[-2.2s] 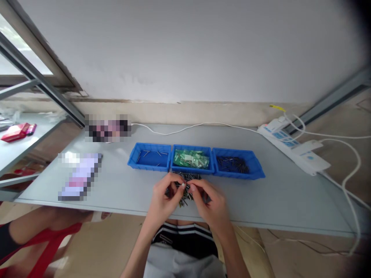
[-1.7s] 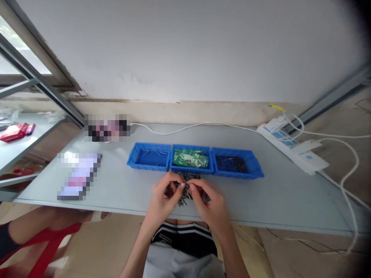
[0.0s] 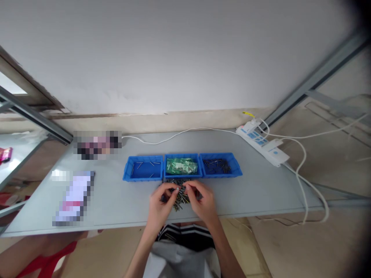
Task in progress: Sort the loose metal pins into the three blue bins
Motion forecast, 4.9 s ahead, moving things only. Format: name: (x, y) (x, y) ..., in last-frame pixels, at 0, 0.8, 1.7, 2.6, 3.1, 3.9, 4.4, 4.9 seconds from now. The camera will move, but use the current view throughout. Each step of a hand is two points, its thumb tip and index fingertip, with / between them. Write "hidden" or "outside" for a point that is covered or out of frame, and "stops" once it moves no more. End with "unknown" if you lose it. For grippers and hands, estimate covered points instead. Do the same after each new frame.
small metal pin: hidden hidden hidden (181, 200) (179, 194) (181, 196) (181, 196) (194, 187)
left hand: (177, 189)/(178, 189) (143, 174)/(143, 171) (159, 208)/(161, 205) (163, 204)/(163, 206) (178, 195)/(175, 198) (182, 198)/(180, 195) (181, 198)/(182, 198) (170, 194)/(174, 191)
right hand: (188, 186)/(183, 188) (198, 190)/(193, 190) (197, 193)/(193, 192) (185, 203)/(181, 200) (181, 198)/(178, 201) (181, 197)/(179, 199) (183, 196)/(180, 196) (197, 187)/(195, 189)

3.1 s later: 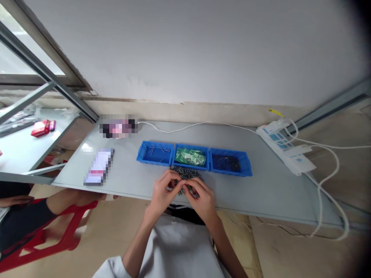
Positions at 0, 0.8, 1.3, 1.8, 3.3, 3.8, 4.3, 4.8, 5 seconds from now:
small metal pin: (184, 181) (186, 183) (186, 182) (199, 177) hidden hidden hidden hidden hidden
small metal pin: hidden hidden hidden hidden hidden hidden hidden (201, 183) (184, 184)
left hand: (183, 181)/(180, 183) (186, 184)/(185, 182) (185, 184)/(186, 184) (176, 179)/(180, 178) (168, 184)/(169, 184) (171, 178)/(172, 176) (170, 176)/(169, 180) (168, 178)/(166, 184) (180, 184)/(179, 188)
right hand: (186, 185)/(183, 187) (186, 184)/(184, 185) (188, 183)/(185, 183) (203, 178)/(200, 179) (203, 185)/(200, 182) (203, 185)/(200, 182) (203, 185)/(199, 182) (203, 186)/(199, 184) (189, 188)/(184, 183)

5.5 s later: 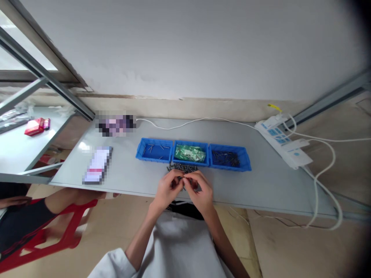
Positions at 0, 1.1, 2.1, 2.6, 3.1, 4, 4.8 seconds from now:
small metal pin: (183, 178) (183, 178) (198, 173) hidden hidden hidden hidden
left hand: (182, 179)/(183, 179) (181, 180)/(183, 179) (181, 178)/(183, 177) (167, 169)/(170, 173) (168, 169)/(172, 173) (182, 179)/(185, 179) (181, 179)/(185, 178)
right hand: (187, 179)/(184, 178) (187, 182)/(183, 177) (202, 173)/(199, 171) (200, 174)/(196, 171) (188, 175)/(187, 177) (185, 178)/(183, 180) (186, 183)/(183, 180)

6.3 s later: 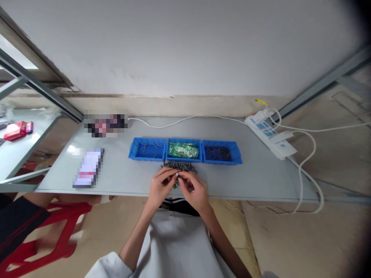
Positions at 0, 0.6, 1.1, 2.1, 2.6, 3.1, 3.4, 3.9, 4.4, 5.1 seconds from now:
silver metal pin: (177, 175) (149, 153) hidden hidden hidden hidden hidden hidden hidden hidden
small metal pin: hidden hidden hidden (177, 169) (179, 173) (182, 172) (181, 174) (179, 174) (169, 164) hidden
left hand: (176, 175)/(180, 172) (147, 159)/(148, 155) (151, 168)/(155, 165) (162, 172)/(166, 169) (179, 174)/(181, 174) (179, 174)/(182, 175) (178, 174)/(180, 172) (177, 174)/(180, 172) (166, 166)/(169, 163) (167, 172)/(171, 170)
right hand: (182, 179)/(178, 175) (184, 177)/(180, 174) (185, 172)/(183, 171) (178, 169)/(177, 171) (180, 173)/(179, 175) (186, 173)/(183, 173) (184, 175)/(181, 175) (183, 176)/(180, 176) (186, 175)/(182, 175) (191, 180)/(189, 176)

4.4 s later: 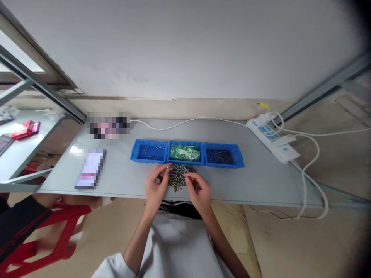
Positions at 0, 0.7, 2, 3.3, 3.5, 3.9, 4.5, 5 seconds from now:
left hand: (168, 168)/(171, 165) (168, 174)/(173, 172) (177, 178)/(182, 174) (178, 177)/(180, 179) stops
right hand: (187, 178)/(183, 177) (192, 182)/(190, 179) (194, 180)/(193, 181) (188, 179)/(184, 178) (187, 181)/(183, 180) (187, 186)/(185, 186) stops

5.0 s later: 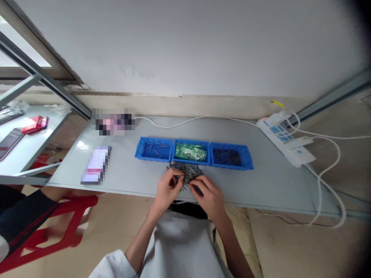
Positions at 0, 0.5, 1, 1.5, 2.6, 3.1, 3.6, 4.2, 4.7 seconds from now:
dark metal pin: hidden (187, 184) (186, 177) (185, 177) (185, 177) (185, 178) (221, 163) hidden hidden
right hand: (191, 184)/(189, 186) (190, 185)/(189, 185) (190, 179)/(187, 178) (189, 180)/(186, 179) (190, 181)/(186, 179) (188, 178)/(186, 178) (222, 165)/(221, 162) (195, 184)/(193, 185) (197, 182)/(195, 183)

